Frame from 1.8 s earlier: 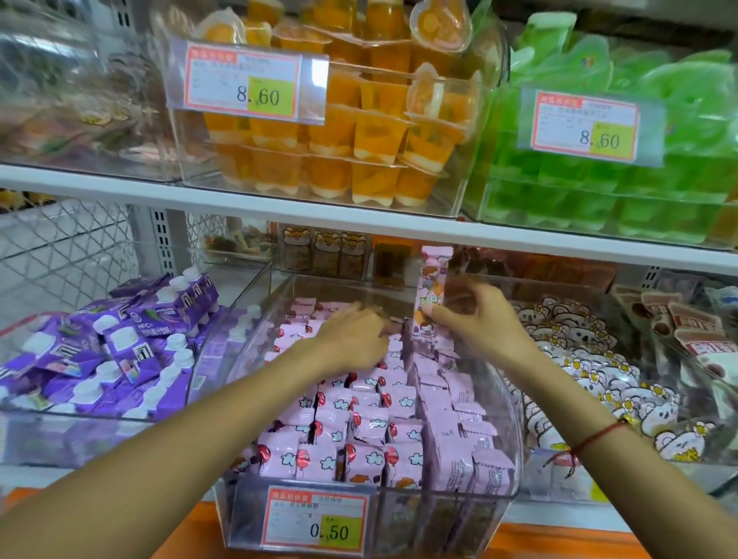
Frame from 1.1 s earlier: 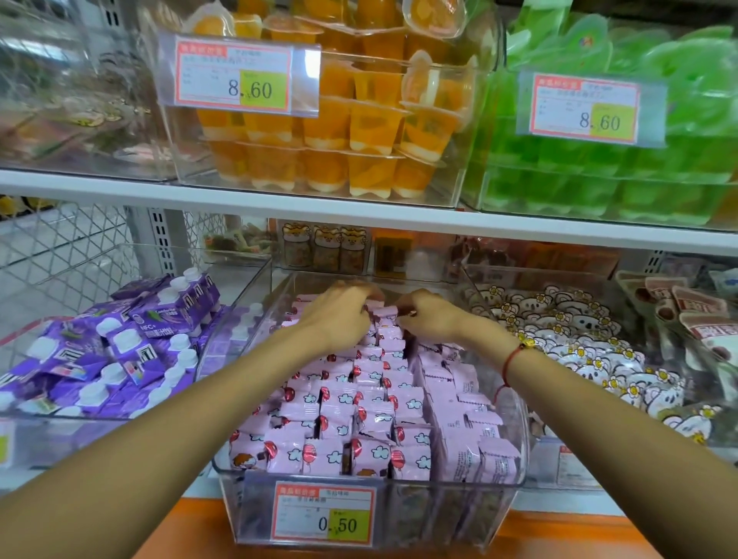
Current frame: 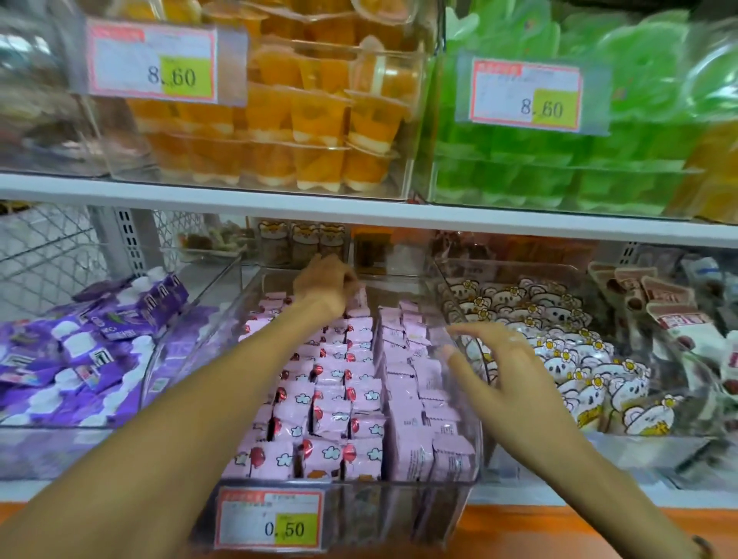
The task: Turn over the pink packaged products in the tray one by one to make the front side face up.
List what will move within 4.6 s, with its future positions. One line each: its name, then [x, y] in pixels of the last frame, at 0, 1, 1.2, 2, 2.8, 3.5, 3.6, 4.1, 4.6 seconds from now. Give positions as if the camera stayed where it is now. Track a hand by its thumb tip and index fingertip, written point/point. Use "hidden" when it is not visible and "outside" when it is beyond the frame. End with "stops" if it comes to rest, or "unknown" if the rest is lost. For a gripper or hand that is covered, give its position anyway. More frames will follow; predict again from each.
pink snack packet: [356, 300] [385, 292] [379, 285] [390, 278] [358, 312] [350, 322] stops
pink snack packet: [407, 478] [407, 478] [407, 478] [407, 478] [407, 478] [407, 489] [404, 486] [448, 395] [389, 368]
left hand: [360, 279]/[356, 281] [342, 261]/[357, 276] [344, 261]/[350, 280] [357, 317]/[371, 306] [328, 316]/[340, 299] [362, 454]/[374, 414] [363, 453]/[372, 418] [359, 387]/[376, 344] [366, 382]/[361, 342]
right hand: [442, 348]/[439, 325] [385, 264]/[362, 296] [397, 264]/[381, 283] [394, 281]/[402, 261] [374, 310]/[353, 305] [395, 471]/[396, 426] [389, 457]/[392, 420] [471, 351]/[471, 337] [462, 332]/[432, 335]

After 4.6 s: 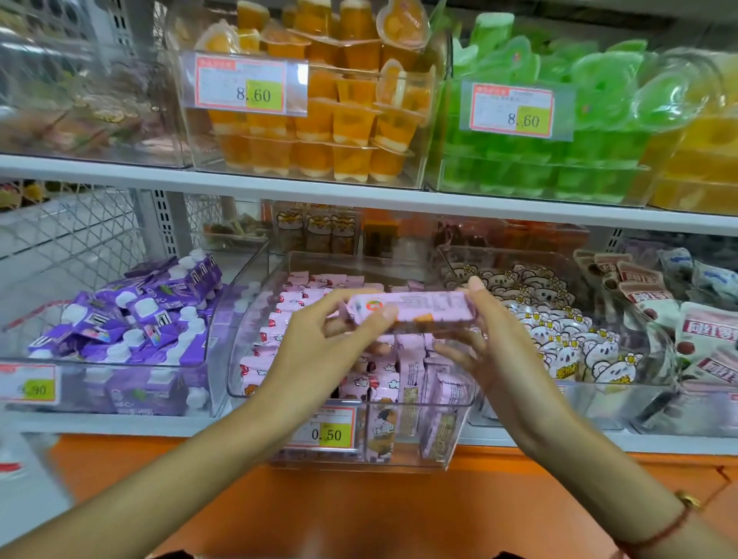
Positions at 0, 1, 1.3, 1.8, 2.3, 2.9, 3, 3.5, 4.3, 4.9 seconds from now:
pink snack packet: [409, 308] [418, 368] [404, 424] [407, 417] stops
pink snack packet: hidden hidden hidden [411, 364] [411, 345] [403, 332] [399, 326] [400, 331] [454, 304] [400, 356]
left hand: [395, 311]/[388, 291] [387, 382]/[395, 364] [381, 378]/[383, 371] [396, 392]/[411, 367] [396, 386]/[411, 364] [399, 367]/[401, 323] [393, 338]/[396, 323] [369, 295]/[392, 324] [423, 378]/[423, 349] [395, 381]/[401, 367]
right hand: [462, 285]/[439, 293] [419, 360]/[419, 318] [405, 381]/[398, 384] [396, 360]/[402, 351] [413, 318]/[419, 321] [450, 297]/[449, 303] [451, 293]/[448, 297] [408, 322]/[429, 305] [450, 305]/[485, 247] [400, 358]/[399, 333]

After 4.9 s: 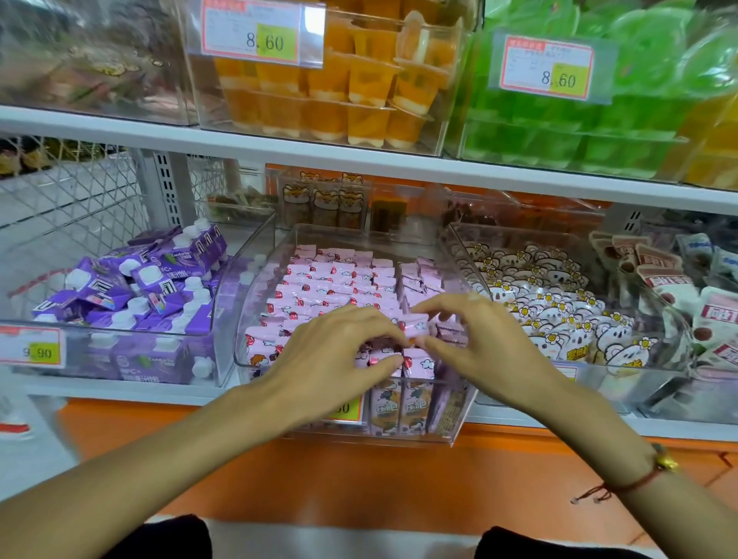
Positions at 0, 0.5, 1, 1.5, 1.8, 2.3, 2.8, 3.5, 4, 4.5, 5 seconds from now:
pink snack packet: hidden [423, 322] [413, 304] [441, 279] [427, 273] [429, 262] [476, 246] [427, 297] [419, 335] [424, 316] [424, 316]
pink snack packet: hidden hidden hidden hidden hidden hidden hidden hidden hidden [417, 312] [445, 257]
left hand: [405, 356]/[412, 342] [417, 354]/[427, 327] [414, 350]/[425, 320] [428, 332]/[410, 266] [400, 281]/[405, 263] [380, 252]/[395, 267] [423, 262]/[424, 247] [421, 354]/[426, 331] [411, 327]/[407, 306] [422, 342]/[425, 313] [407, 309]/[415, 303]
right hand: [411, 333]/[410, 308] [430, 295]/[422, 287] [413, 290]/[414, 297] [490, 243]/[488, 248] [471, 241]/[449, 252] [432, 267]/[447, 250] [451, 270]/[478, 232] [418, 296]/[413, 272] [416, 319]/[401, 318] [407, 299]/[410, 291] [486, 217]/[480, 225]

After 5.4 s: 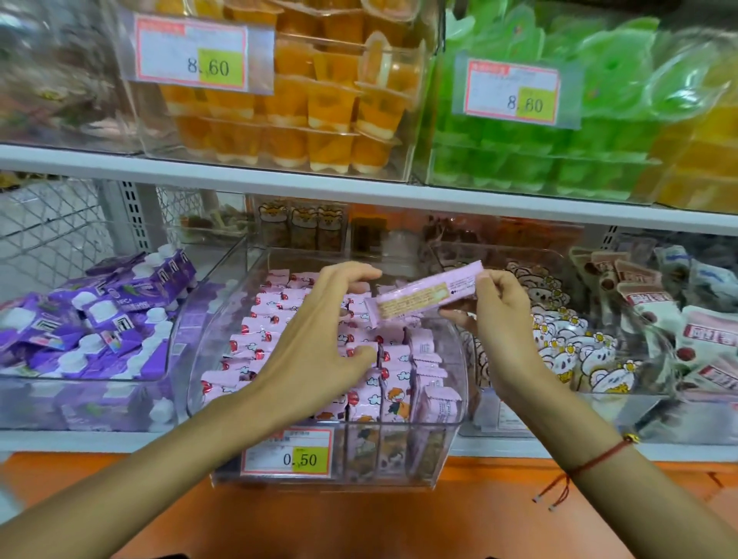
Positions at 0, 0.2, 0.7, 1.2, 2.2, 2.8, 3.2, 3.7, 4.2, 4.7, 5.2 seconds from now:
pink snack packet: [424, 294] [403, 302] [343, 309] [417, 276] [374, 359] [378, 354] stops
pink snack packet: hidden hidden hidden hidden hidden [391, 327] [391, 305] [417, 298] [383, 287] [416, 277] [441, 273]
left hand: [366, 345]/[388, 273] [367, 345]/[390, 299] [343, 286]/[358, 291] [371, 327]/[382, 311] [381, 350]/[389, 344] [381, 353]/[387, 327] [382, 348]/[385, 322] [376, 333]/[377, 270] [354, 282]/[369, 301] [345, 268]/[368, 275] [379, 323]/[388, 318]
right hand: [480, 276]/[466, 279] [461, 272]/[445, 278] [387, 306]/[377, 254] [432, 271]/[456, 244] [387, 335]/[368, 328] [386, 330]/[382, 314] [394, 288]/[398, 274] [449, 268]/[448, 259] [407, 278]/[435, 227] [412, 290]/[427, 269] [435, 275]/[459, 258]

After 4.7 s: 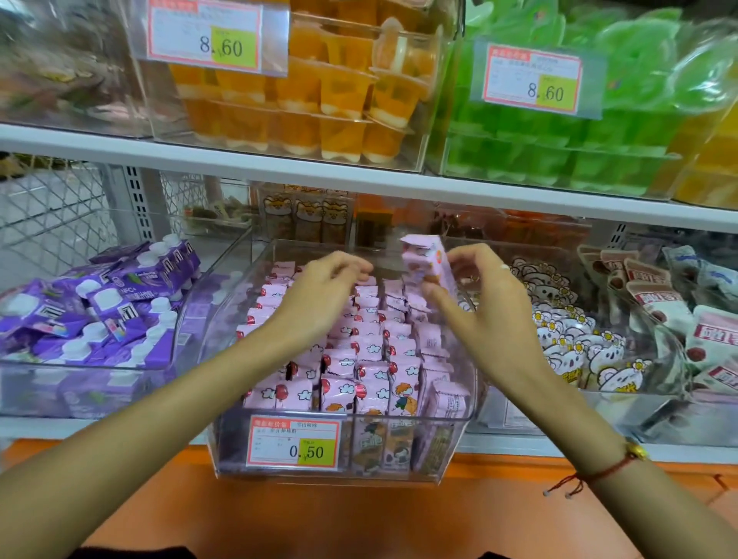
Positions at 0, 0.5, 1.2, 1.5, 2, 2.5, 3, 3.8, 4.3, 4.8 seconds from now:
pink snack packet: [428, 269] [453, 265] [404, 298] [394, 335] [392, 335] [392, 335] hidden hidden hidden hidden
pink snack packet: hidden hidden hidden hidden [391, 303] [392, 301] [414, 282] [405, 270] [401, 263] [442, 253]
left hand: [354, 259]/[377, 266] [386, 315]/[396, 311] [362, 314]/[389, 315] [360, 310]/[384, 309] [377, 325]/[389, 314] [378, 328]/[388, 311] [367, 303]/[365, 257] [361, 251]/[379, 281] [415, 255]/[406, 251] [389, 311]/[395, 304]
right hand: [423, 282]/[438, 261] [446, 267]/[470, 250] [398, 305]/[413, 272] [393, 316]/[385, 302] [400, 287]/[393, 283] [397, 284]/[403, 297] [461, 240]/[455, 245] [419, 237]/[414, 249] [403, 287]/[403, 251] [422, 264]/[460, 225]

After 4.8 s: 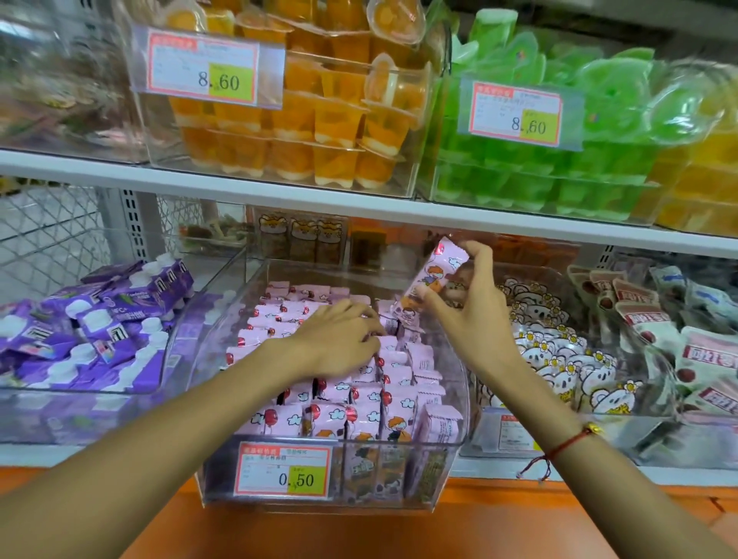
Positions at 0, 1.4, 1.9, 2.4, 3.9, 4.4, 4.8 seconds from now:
pink snack packet: [432, 277] [380, 335] hidden hidden hidden hidden hidden
pink snack packet: hidden [383, 313] [412, 283] [387, 289] [379, 301] [379, 319] hidden
left hand: [381, 333]/[388, 326] [371, 334]/[374, 318] [364, 318]/[372, 306] [372, 316]/[373, 277] [361, 345]/[356, 331] [356, 327]/[357, 315] [389, 301]/[383, 301]
right hand: [414, 287]/[450, 249] [384, 309]/[385, 311] [458, 248]/[451, 254] [436, 267]/[423, 270] [378, 301]/[380, 279] [406, 329]/[393, 308] [442, 338]/[439, 316]

